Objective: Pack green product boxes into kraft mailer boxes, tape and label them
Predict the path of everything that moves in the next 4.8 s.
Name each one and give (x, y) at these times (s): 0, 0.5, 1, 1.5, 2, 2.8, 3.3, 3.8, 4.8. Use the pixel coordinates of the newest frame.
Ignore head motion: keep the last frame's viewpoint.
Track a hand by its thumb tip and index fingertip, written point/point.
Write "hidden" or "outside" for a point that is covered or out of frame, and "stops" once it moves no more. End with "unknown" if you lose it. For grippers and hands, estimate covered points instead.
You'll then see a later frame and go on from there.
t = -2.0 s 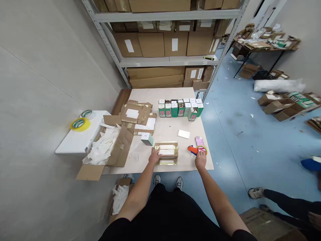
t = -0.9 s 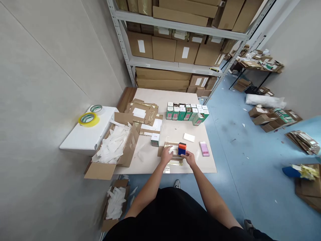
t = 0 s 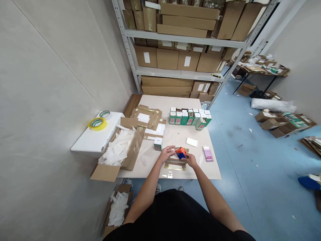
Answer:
small kraft mailer box: (176, 161) (176, 161) (175, 159) (175, 159) (176, 158) (177, 159) (178, 156) (179, 155) (180, 155)
orange and blue tape dispenser: (182, 153) (179, 154) (180, 154) (179, 152) (179, 151) (178, 152) (188, 153) (198, 155) (202, 164)
left hand: (175, 152)/(175, 147) (170, 148)/(169, 144) (165, 150)/(165, 150) (165, 150)/(165, 152) (167, 153)/(165, 151) (170, 162)/(172, 147) (170, 161)/(172, 147) (170, 160)/(171, 147) (173, 151)/(170, 145)
right hand: (181, 159)/(184, 159) (181, 159)/(184, 159) (182, 154)/(184, 154) (180, 151)/(183, 152) (180, 151)/(183, 152) (178, 151)/(183, 152) (189, 151)/(194, 152) (198, 154)/(202, 153) (186, 153)/(189, 155)

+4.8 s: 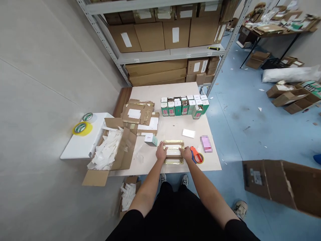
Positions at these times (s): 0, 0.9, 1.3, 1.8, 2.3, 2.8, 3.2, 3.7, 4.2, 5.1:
small kraft mailer box: (174, 151) (172, 145) (174, 151) (177, 151) (178, 154) (179, 153) (176, 158) (156, 167) (126, 185) (113, 194)
left hand: (166, 147)/(163, 141) (166, 147)/(163, 144) (168, 152)/(163, 144) (166, 160)/(165, 149) (171, 160)/(169, 150) (174, 160)/(173, 160) (170, 166)/(171, 166) (157, 175)/(157, 175) (136, 188)/(137, 188) (130, 190)/(131, 190)

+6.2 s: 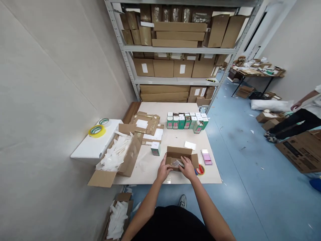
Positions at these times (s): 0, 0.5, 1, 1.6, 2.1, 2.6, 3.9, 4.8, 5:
small kraft mailer box: (179, 159) (176, 156) (168, 157) (168, 157) (168, 157) (175, 158) (145, 176) (132, 178) (133, 175)
green product box: (156, 149) (156, 149) (154, 150) (146, 147) (170, 153) (177, 160) (147, 180) (143, 174) (144, 172)
bunch of white paper filler strips: (177, 163) (174, 158) (165, 159) (165, 159) (165, 159) hidden hidden hidden hidden
left hand: (171, 169)/(172, 168) (169, 168)/(170, 165) (154, 148)/(151, 143) (138, 147)/(136, 143) (159, 152)/(159, 147) (168, 161)/(169, 152) (147, 191)/(148, 191) (139, 186)/(141, 184) (139, 184)/(141, 183)
right hand: (180, 165)/(180, 157) (175, 157)/(175, 152) (155, 152)/(154, 149) (152, 149)/(155, 148) (176, 155)/(179, 153) (190, 158)/(193, 154) (151, 165)/(148, 161) (124, 151)/(123, 153) (121, 150)/(121, 151)

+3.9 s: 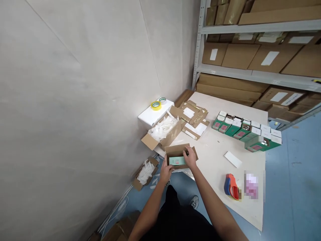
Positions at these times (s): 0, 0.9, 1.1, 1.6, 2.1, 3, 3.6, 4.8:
small kraft mailer box: (178, 157) (169, 152) (171, 151) (183, 151) (205, 157) (210, 164) (208, 162) (208, 160)
green product box: (177, 161) (171, 153) (173, 152) (183, 153) (202, 158) (209, 163) (207, 161) hidden
bunch of white paper filler strips: hidden (167, 123) (166, 124) (179, 125) (210, 151) (212, 163) (208, 162) hidden
left hand: (173, 168)/(173, 169) (168, 160)/(170, 160) (169, 159)/(170, 160) (176, 159)/(178, 160) (195, 162)/(196, 162) (195, 170)/(199, 158) (194, 168)/(197, 157) (202, 163)/(203, 155)
right hand: (184, 151)/(183, 147) (167, 127)/(166, 129) (166, 126)/(165, 126) (180, 123)/(182, 126) (212, 155)/(210, 154) (223, 173)/(226, 171) (210, 181)/(214, 170) (218, 169)/(222, 168)

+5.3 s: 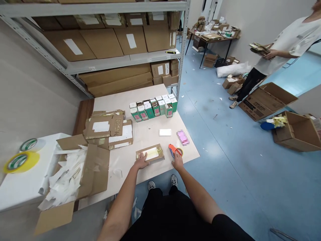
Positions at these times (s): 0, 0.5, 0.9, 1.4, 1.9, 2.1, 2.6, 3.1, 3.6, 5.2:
small kraft mailer box: (150, 155) (151, 155) (148, 155) (149, 159) (149, 159) (149, 159) (149, 159) (149, 159) (150, 157) (137, 161)
orange and blue tape dispenser: (175, 151) (170, 147) (156, 152) (157, 153) (156, 152) (155, 152) (159, 152) (159, 152) (159, 152) (152, 155)
left hand: (150, 163)/(146, 152) (152, 164)/(148, 154) (150, 164)/(147, 154) (150, 145)/(152, 147) (148, 145)/(149, 146) (145, 149)/(146, 149) (129, 159)/(130, 160) (134, 162)/(134, 164) (139, 161)/(138, 161) (128, 160)/(130, 160)
right hand: (173, 161)/(174, 152) (169, 152)/(170, 150) (156, 157)/(158, 157) (158, 159)/(159, 158) (159, 156)/(158, 153) (156, 153)/(159, 154) (160, 151)/(164, 151) (159, 151)/(165, 151) (159, 152)/(164, 151) (151, 153)/(158, 153)

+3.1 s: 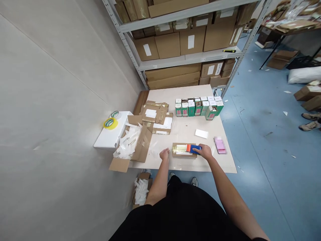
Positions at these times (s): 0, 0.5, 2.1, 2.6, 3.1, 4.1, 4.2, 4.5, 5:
small kraft mailer box: (184, 151) (184, 150) (172, 149) (163, 149) (180, 149) (170, 146) (168, 145) (161, 146) (174, 149)
orange and blue tape dispenser: (193, 149) (193, 149) (185, 148) (164, 146) (181, 146) (186, 148) (181, 147) (166, 144) (176, 148)
left hand: (169, 148)/(168, 149) (172, 149)/(171, 149) (165, 145)/(165, 146) (161, 141)/(161, 139) (176, 141)/(176, 139) (165, 140)/(166, 138) (163, 140)/(163, 138) (159, 139)/(160, 137) (170, 143)/(170, 142)
right hand: (194, 148)/(198, 150) (193, 148)/(198, 149) (186, 147)/(192, 149) (165, 144)/(172, 144) (181, 145)/(189, 146) (187, 147)/(193, 149) (182, 146)/(189, 148) (167, 144)/(174, 145) (176, 147)/(183, 147)

